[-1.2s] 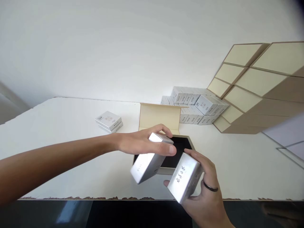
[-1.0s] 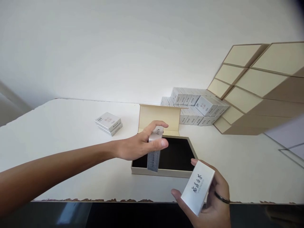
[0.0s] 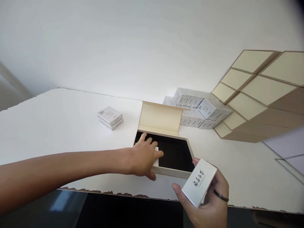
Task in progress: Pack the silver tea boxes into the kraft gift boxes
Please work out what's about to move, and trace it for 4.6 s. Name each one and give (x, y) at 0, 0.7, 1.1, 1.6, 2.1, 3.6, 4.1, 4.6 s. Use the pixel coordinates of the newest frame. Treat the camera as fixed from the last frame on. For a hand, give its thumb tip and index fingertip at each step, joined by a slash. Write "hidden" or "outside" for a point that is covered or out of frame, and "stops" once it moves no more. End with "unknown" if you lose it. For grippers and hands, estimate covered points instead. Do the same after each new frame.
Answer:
silver tea box: (153, 156) (144, 157) (144, 157) (144, 157) (144, 157) hidden hidden hidden
silver tea box: (200, 183) (188, 163) (191, 164) (189, 162) (152, 145) (144, 158) stops
silver tea box: (110, 115) (110, 115) (110, 115) (110, 115) (110, 115) (115, 116) (118, 115) (120, 113)
left hand: (156, 182)/(162, 156) (182, 180)/(186, 151) (183, 179)/(190, 156) (176, 170)/(189, 176) (148, 149)/(150, 139) (124, 121)/(113, 111) (123, 117)/(119, 113) (123, 120)/(115, 113)
right hand: (176, 180)/(201, 162) (169, 163)/(211, 150) (176, 164)/(205, 154) (197, 159)/(200, 148) (193, 163)/(191, 154) unknown

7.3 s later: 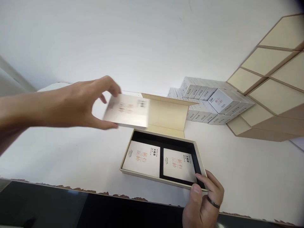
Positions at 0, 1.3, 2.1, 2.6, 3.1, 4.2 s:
silver tea box: (143, 159) (151, 166) (150, 168) (139, 167) stops
silver tea box: (127, 111) (175, 166) (176, 170) (175, 169) (173, 169) (176, 173)
left hand: (114, 124)/(114, 96) (146, 186)/(157, 155) (148, 196)/(162, 162) (145, 114)/(141, 107) (147, 109)/(144, 109) (130, 123)/(133, 124)
right hand: (193, 185)/(196, 175) (172, 192)/(163, 162) (178, 188)/(169, 174) (178, 190)/(168, 178) (170, 195)/(174, 183) (158, 192)/(157, 148)

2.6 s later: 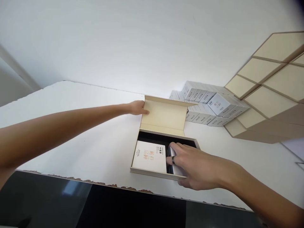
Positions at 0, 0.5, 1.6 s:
kraft gift box with hinged lid: (164, 138) (165, 136) (169, 145)
left hand: (149, 113)/(145, 107) (151, 109)/(149, 108) (138, 120)/(140, 121)
right hand: (182, 182)/(172, 171) (174, 186)/(178, 175) (164, 183)/(161, 144)

